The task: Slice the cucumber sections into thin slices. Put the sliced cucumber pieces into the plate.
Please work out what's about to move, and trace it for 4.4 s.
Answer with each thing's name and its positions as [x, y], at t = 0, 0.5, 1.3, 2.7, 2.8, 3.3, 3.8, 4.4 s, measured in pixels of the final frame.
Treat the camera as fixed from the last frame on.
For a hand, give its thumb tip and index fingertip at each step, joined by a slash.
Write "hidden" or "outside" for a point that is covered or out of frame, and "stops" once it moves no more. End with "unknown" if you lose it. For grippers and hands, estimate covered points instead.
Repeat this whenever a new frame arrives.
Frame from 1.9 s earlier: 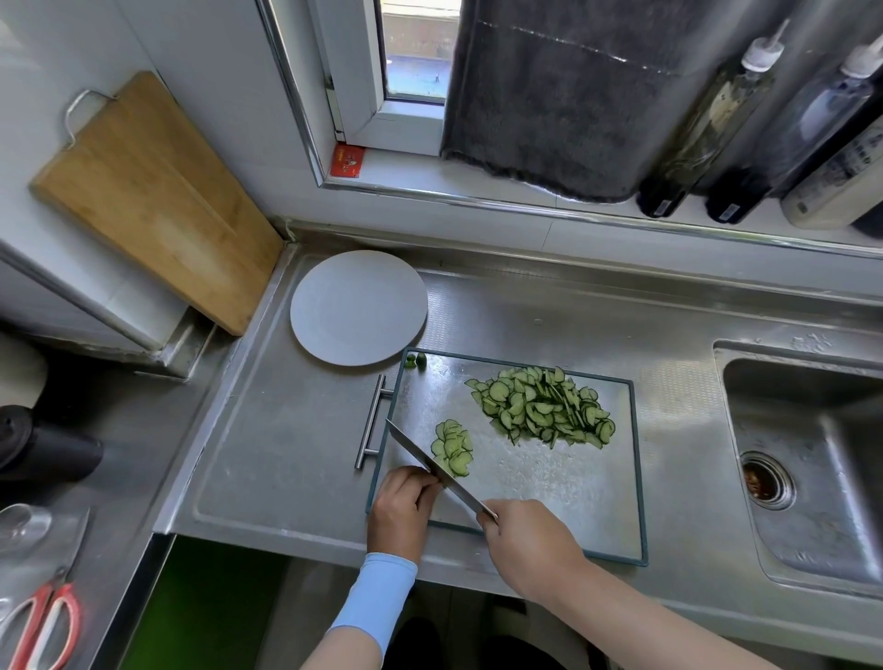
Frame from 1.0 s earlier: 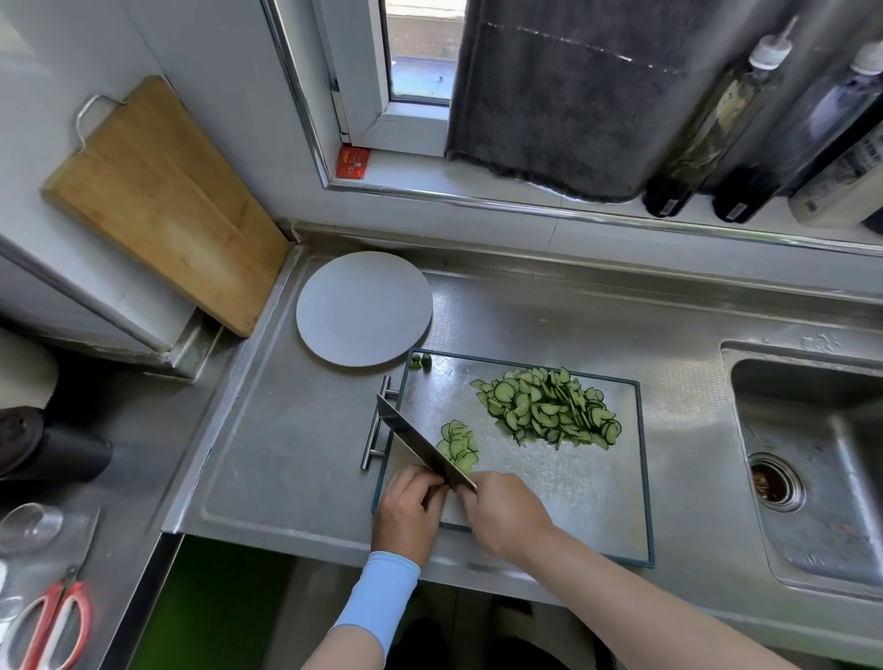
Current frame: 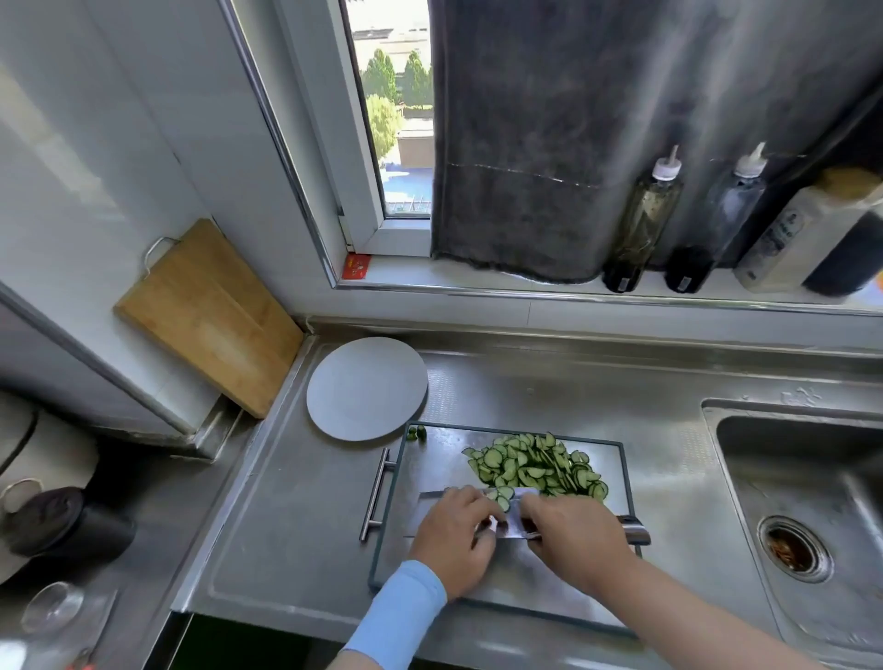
steel cleaver: [513, 518] [513, 528] [461, 516] [655, 483] [657, 485] [646, 509] [614, 516] [605, 495]
pile of cucumber slices: [535, 464] [535, 464] [535, 464] [535, 464] [535, 464] [535, 464] [495, 477] [503, 465]
left hand: [490, 527]/[502, 521] [475, 520]/[506, 516] [372, 459]/[394, 436] [568, 464]/[563, 438] [565, 467]/[559, 440] [591, 504]/[593, 465] [605, 500]/[589, 445] [595, 468]/[587, 436]
right hand: [530, 535]/[528, 521] [548, 547]/[536, 530] [521, 530]/[513, 525] [682, 516]/[673, 529] [685, 521]/[678, 539] [675, 543]/[673, 569] [632, 532]/[631, 557] [619, 507]/[630, 523]

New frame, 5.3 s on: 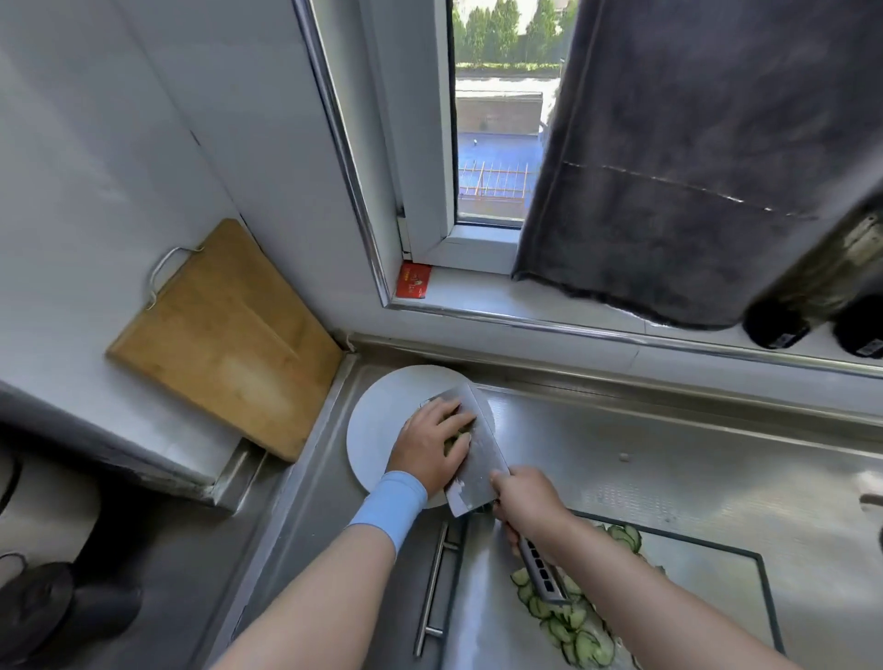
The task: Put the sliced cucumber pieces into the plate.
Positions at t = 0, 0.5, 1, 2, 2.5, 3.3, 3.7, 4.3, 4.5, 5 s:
steel cleaver: [479, 467] [473, 455] [463, 449] [780, 654] outside [710, 635] [537, 505] [476, 456] [474, 453] [464, 453]
pile of cucumber slices: [453, 445] [434, 450] [419, 452] [419, 452] [419, 452] [419, 452] [419, 452] [432, 444] [409, 415] [419, 446]
left hand: [467, 434]/[469, 416] [427, 430]/[430, 413] [411, 427]/[420, 398] [676, 600]/[654, 530] [716, 654]/[683, 559] [690, 588]/[674, 533] [519, 469]/[514, 433] [421, 421]/[426, 413] [452, 440]/[454, 420] [421, 428]/[428, 409]
right hand: [499, 480]/[495, 497] [499, 471]/[495, 492] [492, 462]/[490, 487] outside outside outside [555, 526]/[549, 558] [504, 469]/[504, 494] [498, 469]/[497, 495] [497, 464]/[500, 489]

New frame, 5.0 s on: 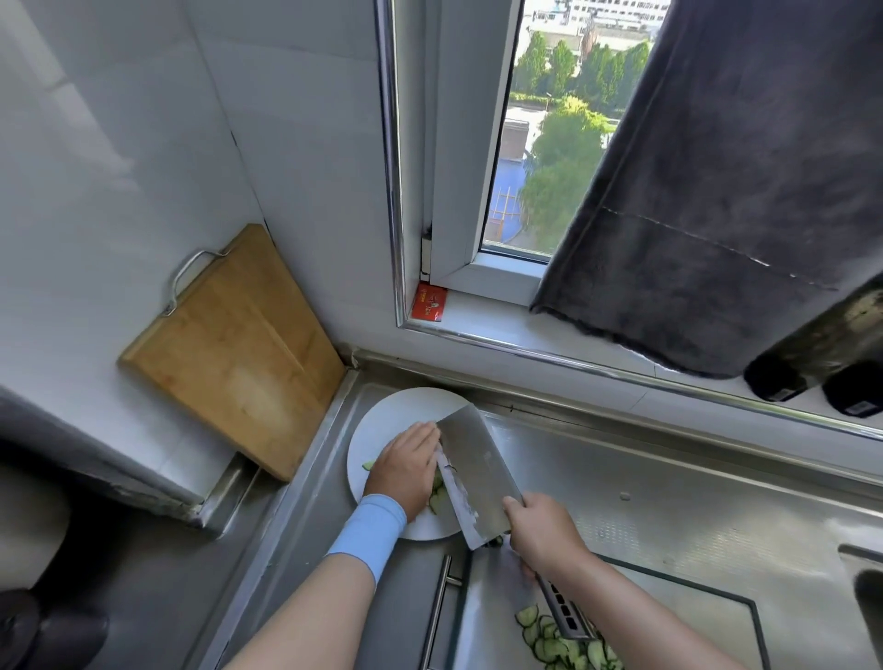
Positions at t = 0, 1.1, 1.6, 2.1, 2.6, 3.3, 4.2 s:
steel cleaver: [479, 486] outside outside outside outside [501, 499] [483, 481]
left hand: [431, 455]/[436, 435] [656, 634]/[632, 563] outside/[635, 584] [651, 646]/[616, 579] [660, 652]/[637, 586] [478, 460]/[479, 426] [435, 453]/[441, 428]
right hand: [512, 499]/[516, 527] outside outside outside outside [514, 528]/[512, 551] [507, 507]/[508, 529]

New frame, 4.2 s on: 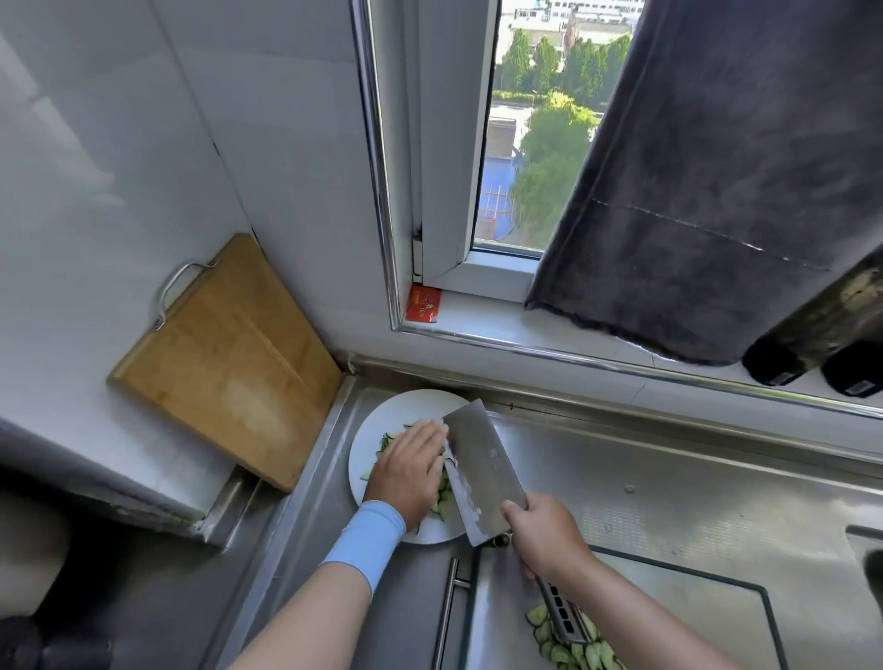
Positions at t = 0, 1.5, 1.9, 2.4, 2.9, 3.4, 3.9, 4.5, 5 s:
steel cleaver: [486, 481] outside outside outside [626, 619] [506, 483] [491, 470] [481, 472] [489, 476]
left hand: [436, 455]/[441, 429] [637, 655]/[588, 566] outside/[580, 582] outside/[595, 588] [625, 577]/[583, 505] [491, 444]/[483, 410] [475, 459]/[473, 418] [443, 443]/[441, 408] [423, 456]/[425, 434]
right hand: [511, 506]/[514, 528] outside outside outside [646, 666]/outside [516, 520]/[515, 534] [509, 506]/[505, 519] [507, 507]/[504, 520] [518, 511]/[520, 523]

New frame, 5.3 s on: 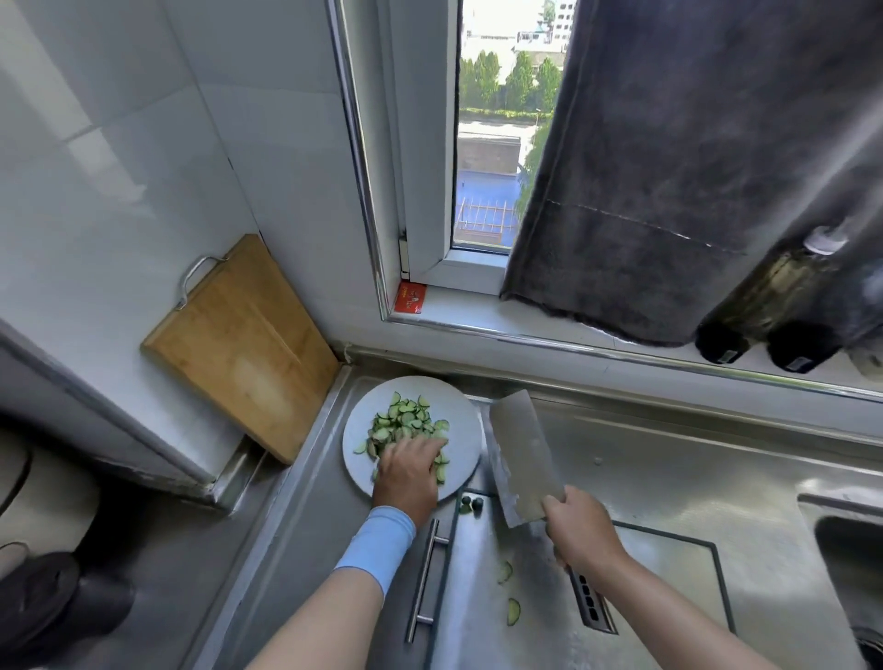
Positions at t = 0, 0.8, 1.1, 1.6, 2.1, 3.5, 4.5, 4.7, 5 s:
steel cleaver: [526, 470] [587, 618] [539, 624] [530, 545] [458, 432] [674, 566] [600, 623] [587, 628] [572, 631]
cucumber end pieces: [470, 506] [470, 506] [470, 506] [470, 506] [470, 506] [541, 566] [560, 588] [561, 591] [574, 585]
left hand: [425, 477]/[445, 451] [512, 597]/[490, 546] [527, 606]/[488, 546] [521, 533]/[492, 473] [423, 439]/[406, 405] [537, 552]/[514, 505] [558, 627]/[524, 555] [577, 614]/[539, 548] [566, 598]/[549, 543]
right hand: [552, 505]/[552, 520] [617, 666]/outside outside [550, 598]/[554, 613] [485, 470]/[484, 480] [710, 621]/[721, 655] outside outside outside

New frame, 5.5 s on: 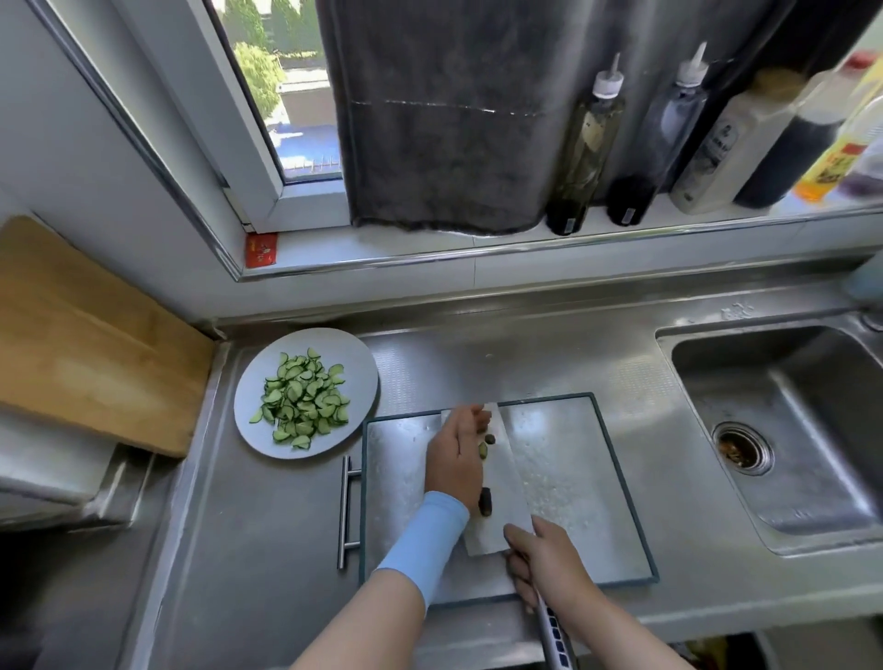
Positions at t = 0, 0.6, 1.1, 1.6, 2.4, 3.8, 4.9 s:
steel cleaver: [498, 492] [604, 514] outside outside outside [538, 452] [479, 495]
left hand: [466, 416]/[490, 411] [619, 521]/[621, 449] outside outside outside [472, 456]/[493, 418] [434, 508]/[438, 485]
right hand: [508, 537]/[514, 545] [594, 558]/[600, 569] outside outside outside [576, 463]/[568, 472] [543, 507]/[521, 501]

